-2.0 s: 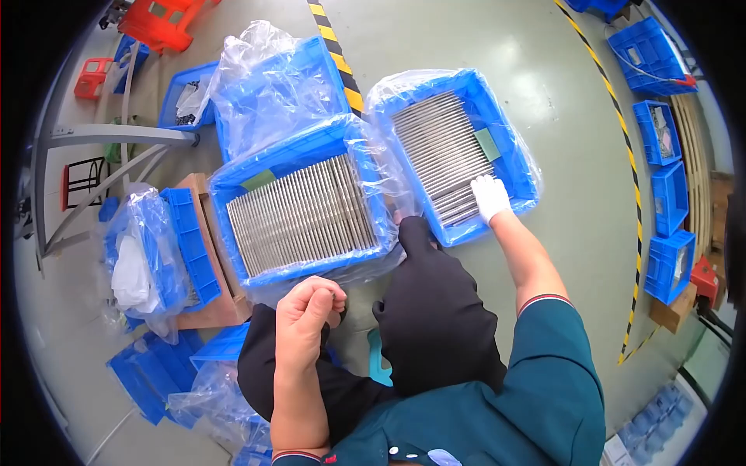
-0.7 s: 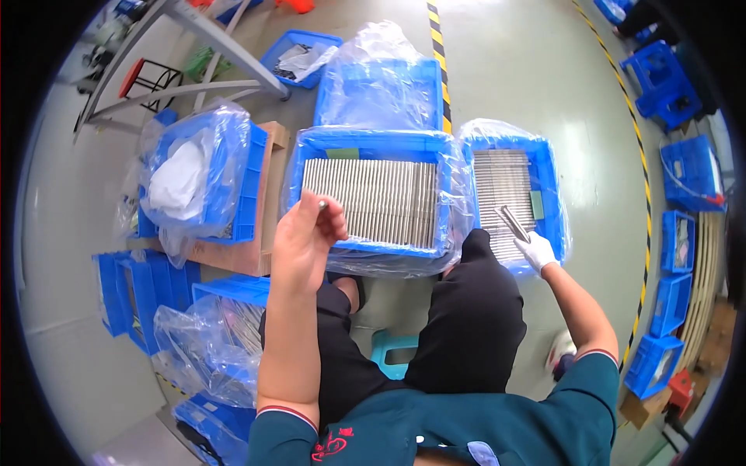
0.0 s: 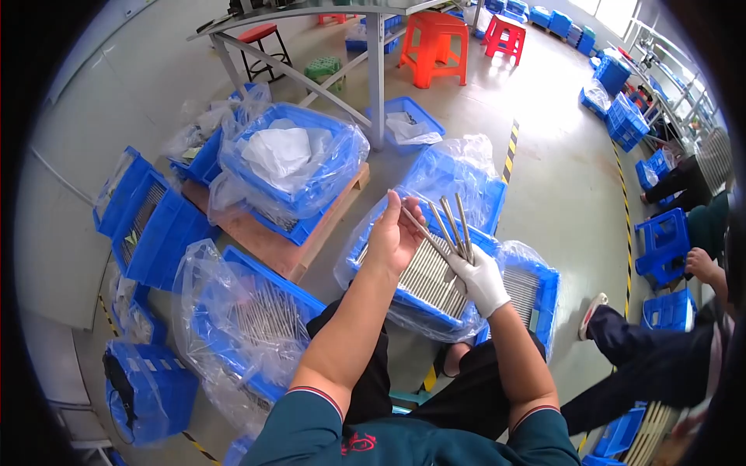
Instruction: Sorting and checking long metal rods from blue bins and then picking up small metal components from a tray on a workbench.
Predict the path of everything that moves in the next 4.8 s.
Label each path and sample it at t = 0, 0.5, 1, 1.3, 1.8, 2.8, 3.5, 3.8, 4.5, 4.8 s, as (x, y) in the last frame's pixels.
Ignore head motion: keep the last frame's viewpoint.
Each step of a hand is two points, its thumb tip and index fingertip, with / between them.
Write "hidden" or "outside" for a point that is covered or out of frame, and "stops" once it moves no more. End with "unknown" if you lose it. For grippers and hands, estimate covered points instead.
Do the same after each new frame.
bunch of long metal rods: (452, 236) (454, 236) (455, 227) (457, 224) (480, 237) (467, 236) (437, 238) (442, 235) (448, 236) (463, 241)
left hand: (390, 193)/(411, 203) (399, 193)/(412, 207) (432, 214)/(442, 226) (439, 224)/(447, 237) (453, 244)/(457, 265) (458, 256)/(464, 276) (392, 207)/(410, 216) (420, 220)/(437, 231) (433, 230)/(441, 243) (450, 244)/(453, 266)
right hand: (453, 255)/(450, 257) (454, 257)/(453, 257) (451, 244)/(448, 242) (452, 241)/(444, 239) (475, 223)/(475, 232) (454, 232)/(456, 242) (447, 254)/(447, 254) (450, 249)/(444, 235) (451, 240)/(448, 239) (460, 231)/(461, 240)

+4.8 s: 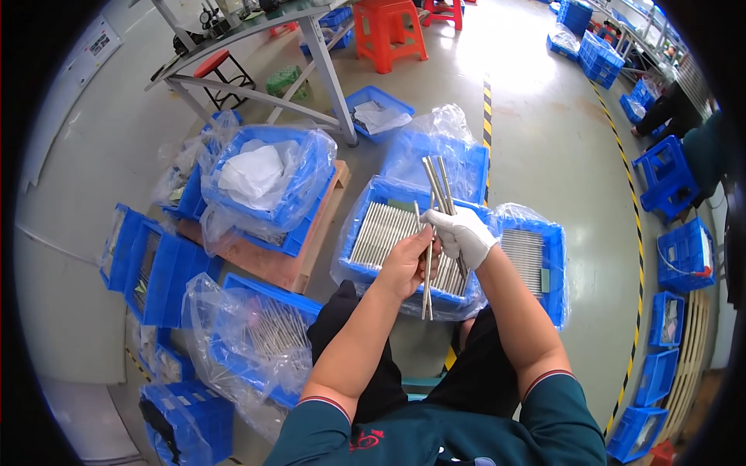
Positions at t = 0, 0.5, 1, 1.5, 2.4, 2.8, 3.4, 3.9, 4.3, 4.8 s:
bunch of long metal rods: (438, 221) (500, 195) (430, 230) (410, 232) (421, 233) (421, 230) (439, 239) (430, 266) (432, 255) (398, 243)
left hand: (426, 227)/(434, 248) (436, 248)/(445, 273) (431, 238)/(441, 260) (373, 207)/(392, 214) (413, 221)/(426, 225) (418, 223)/(428, 228) (430, 229)/(443, 250) (435, 246)/(444, 265) (432, 244)/(446, 260) (380, 213)/(397, 219)
right hand: (432, 211)/(437, 221) (501, 165)/(500, 181) (421, 223)/(424, 230) (431, 232)/(430, 244) (427, 226)/(431, 231) (428, 224)/(429, 230) (434, 211)/(439, 225) (509, 165)/(502, 183) (422, 223)/(431, 228) (436, 232)/(435, 240)

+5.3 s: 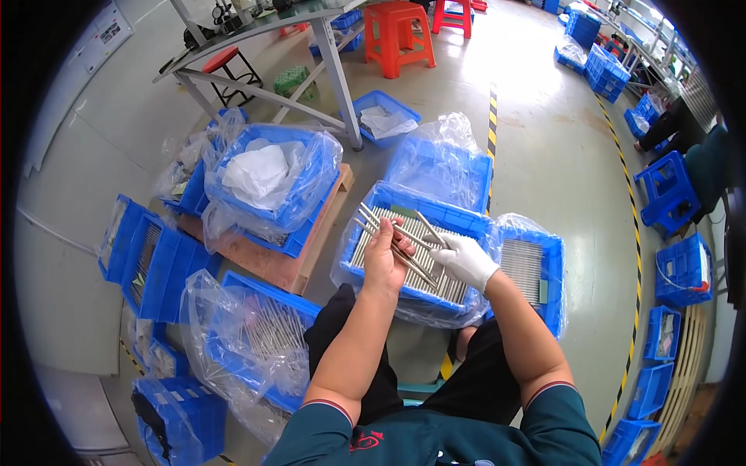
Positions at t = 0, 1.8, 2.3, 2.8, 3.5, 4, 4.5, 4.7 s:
bunch of long metal rods: (402, 247) (437, 281) (436, 268) (405, 257) (412, 254) (402, 253) (408, 253) (429, 266)
left hand: (381, 220)/(399, 222) (446, 260)/(448, 278) (436, 246)/(447, 263) (405, 226)/(418, 234) (414, 230)/(425, 237) (399, 224)/(412, 226) (419, 235)/(427, 244) (442, 251)/(445, 264)
right hand: (437, 252)/(429, 242) (470, 193)/(468, 207) (454, 206)/(452, 223) (445, 230)/(437, 224) (431, 231)/(426, 227) (432, 247)/(430, 261) (433, 222)/(433, 238) (433, 220)/(432, 231)

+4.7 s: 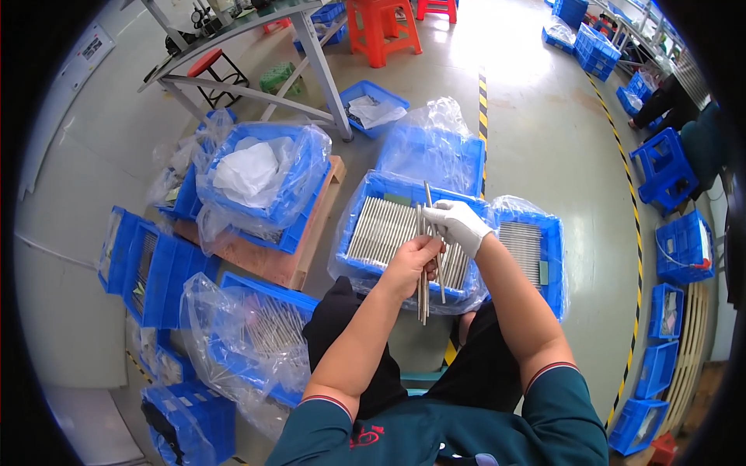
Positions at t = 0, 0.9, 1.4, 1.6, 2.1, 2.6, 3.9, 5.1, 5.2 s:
bunch of long metal rods: (425, 254) (415, 250) (418, 217) (457, 222) (463, 264) (483, 267) (460, 263) hidden hidden
left hand: (439, 239)/(442, 251) (413, 219)/(427, 228) (439, 226)/(447, 234) (402, 208)/(410, 216) (395, 208)/(406, 214) (403, 208)/(416, 214) (407, 211)/(418, 221) (408, 227)/(418, 234) (409, 228)/(419, 236)
right hand: (427, 207)/(427, 219) (435, 209)/(434, 227) (439, 248)/(452, 256) (479, 242)/(489, 231) (485, 255)/(483, 247) (464, 246)/(463, 246) (466, 263)/(467, 260) (540, 302)/(540, 302) (542, 307)/(541, 307)

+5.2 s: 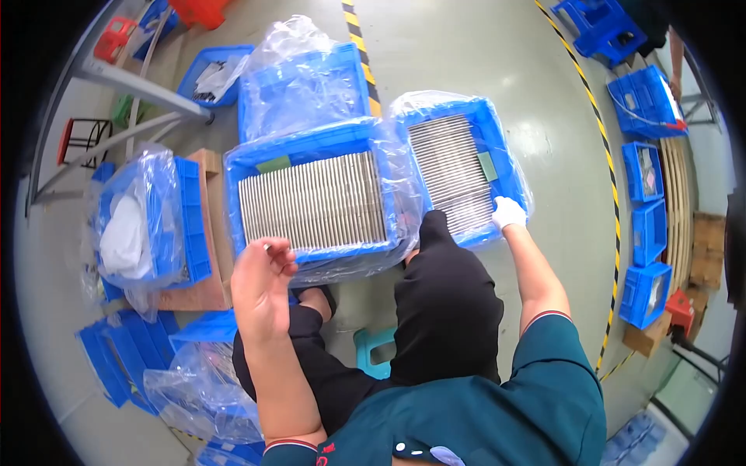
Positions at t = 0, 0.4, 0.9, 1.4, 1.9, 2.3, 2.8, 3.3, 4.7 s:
bunch of long metal rods: hidden (457, 198) (452, 186) (454, 202) (453, 209) (444, 149) (256, 196) (255, 187) (320, 136)
small metal ring gauge: (267, 246) (284, 241) (287, 235) (289, 236) hidden hidden hidden hidden hidden
left hand: (250, 247)/(272, 243) (266, 236)/(289, 239) (274, 230)/(295, 234) (277, 232)/(296, 235) (264, 244)/(283, 245) (237, 221)/(257, 226) (174, 233)/(190, 224) (218, 213)/(237, 207) (320, 245)/(333, 258)
right hand: (499, 207)/(498, 205) (481, 201)/(480, 201) (473, 188)/(469, 185) (470, 202)/(472, 205) (459, 220)/(471, 220) (450, 172)/(455, 178) (284, 236)/(294, 225) (272, 222)/(285, 217) (300, 131)/(315, 138)

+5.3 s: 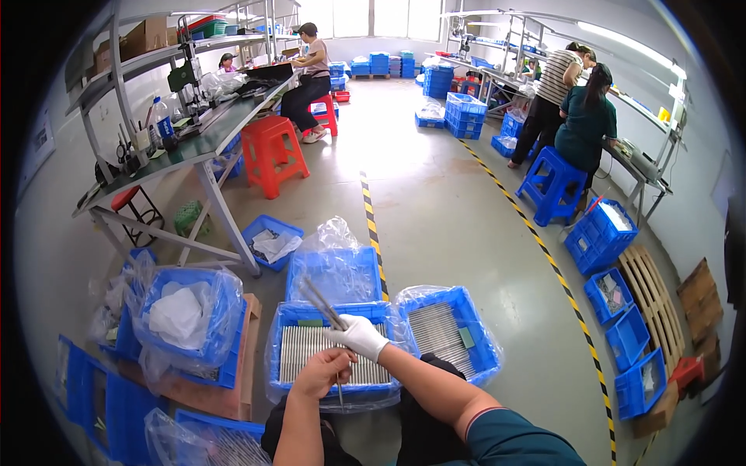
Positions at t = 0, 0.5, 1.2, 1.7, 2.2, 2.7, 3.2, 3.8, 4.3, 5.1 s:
bunch of long metal rods: (330, 317) (309, 330) (306, 333) (314, 330) (332, 314) (364, 325) (337, 326) (322, 333) (315, 341) (326, 330)
left hand: (347, 356)/(354, 361) (257, 332)/(269, 335) (278, 334)/(288, 334) (307, 337)/(317, 337) (322, 342)/(332, 349) (357, 359)/(361, 371) (333, 349)/(345, 359) (278, 330)/(292, 331) (280, 332)/(294, 332) (321, 340)/(331, 347)
right hand: (325, 331)/(331, 332) (323, 344)/(328, 345) (321, 348)/(324, 347) (324, 343)/(325, 343) (328, 321)/(332, 319) (363, 285)/(363, 294) (329, 326)/(332, 331) (339, 335)/(346, 342) (336, 344)/(344, 348) (333, 325)/(334, 331)

